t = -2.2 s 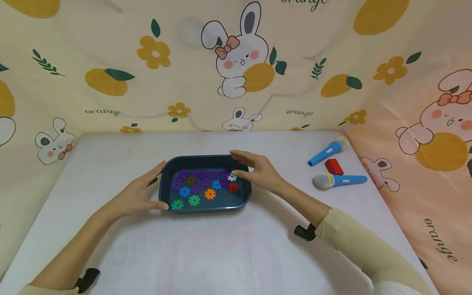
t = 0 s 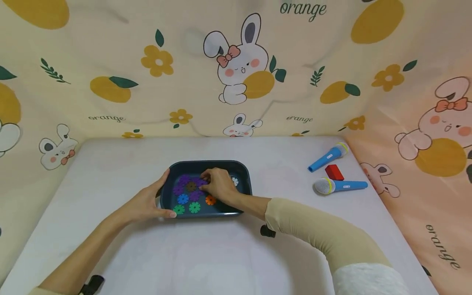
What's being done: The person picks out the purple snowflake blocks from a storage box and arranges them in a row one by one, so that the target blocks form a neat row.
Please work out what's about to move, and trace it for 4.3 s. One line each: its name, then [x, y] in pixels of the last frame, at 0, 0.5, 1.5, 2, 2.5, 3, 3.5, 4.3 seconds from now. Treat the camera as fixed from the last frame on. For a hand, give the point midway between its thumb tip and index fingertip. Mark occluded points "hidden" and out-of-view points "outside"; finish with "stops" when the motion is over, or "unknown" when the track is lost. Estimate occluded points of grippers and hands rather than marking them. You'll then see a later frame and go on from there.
purple snowflake block: [204, 182] [201, 182] [206, 154] [211, 140] [217, 138] [215, 141] stops
right hand: [204, 182] [203, 184] [211, 153] [215, 139] [221, 137] [219, 140] [219, 139] [226, 144]

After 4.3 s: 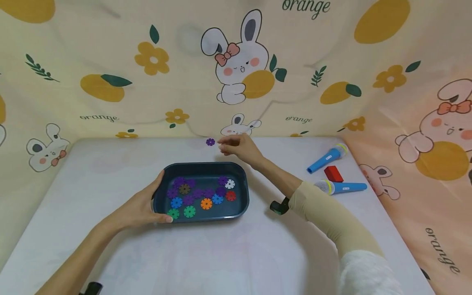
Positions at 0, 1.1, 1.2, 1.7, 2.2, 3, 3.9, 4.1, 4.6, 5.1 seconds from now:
purple snowflake block: [223, 181] [223, 181] [223, 181] [223, 181] [212, 182] [207, 186] [205, 185] [204, 183] [204, 162] [219, 141]
right hand: [224, 145] [218, 177] [217, 179] [216, 183] [215, 184] [207, 185] [206, 186] [205, 184] [208, 160] [223, 140]

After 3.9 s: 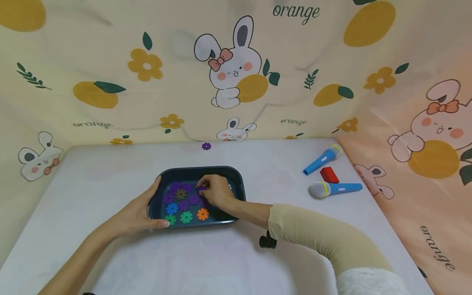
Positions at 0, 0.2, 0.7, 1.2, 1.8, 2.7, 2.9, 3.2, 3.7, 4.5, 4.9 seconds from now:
purple snowflake block: [201, 189] [200, 187] [200, 166] [214, 144] stops
right hand: [203, 190] [201, 188] [204, 164] [219, 143] [219, 143] [220, 143] [221, 143] [220, 148] [219, 167] [213, 196] [210, 202]

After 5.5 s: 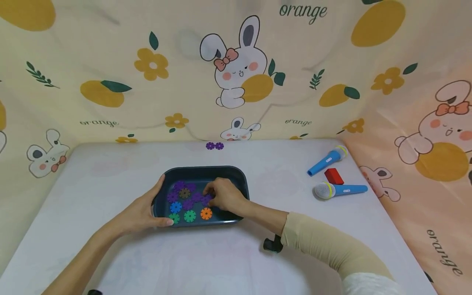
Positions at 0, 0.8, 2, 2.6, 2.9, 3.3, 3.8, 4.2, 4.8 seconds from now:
purple snowflake block: [209, 197] [208, 180] [231, 143] [228, 144] stops
right hand: [210, 200] [208, 181] [232, 143] [229, 144] [230, 144] [231, 144] [226, 153] [214, 175] [207, 203]

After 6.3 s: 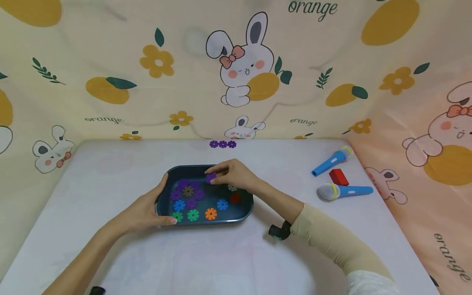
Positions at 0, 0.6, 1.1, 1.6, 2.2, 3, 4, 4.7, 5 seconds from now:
purple snowflake block: [211, 177] [232, 150] [242, 144] stops
right hand: [213, 178] [235, 151] [246, 143] [245, 143] [245, 142] [223, 155] [202, 192] stops

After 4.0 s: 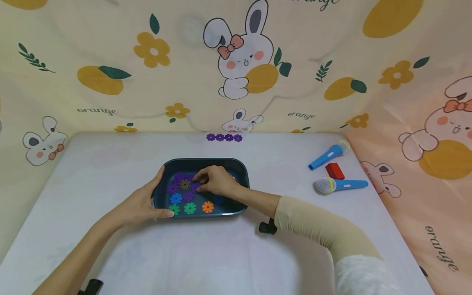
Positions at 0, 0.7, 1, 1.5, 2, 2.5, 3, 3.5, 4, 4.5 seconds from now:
purple snowflake block: [195, 188] [196, 187] [197, 186] [200, 171] [219, 150] [242, 139] [248, 137] stops
right hand: [199, 186] [198, 188] [198, 186] [203, 169] [221, 148] [244, 137] [252, 136] [250, 137] [250, 136] [244, 138]

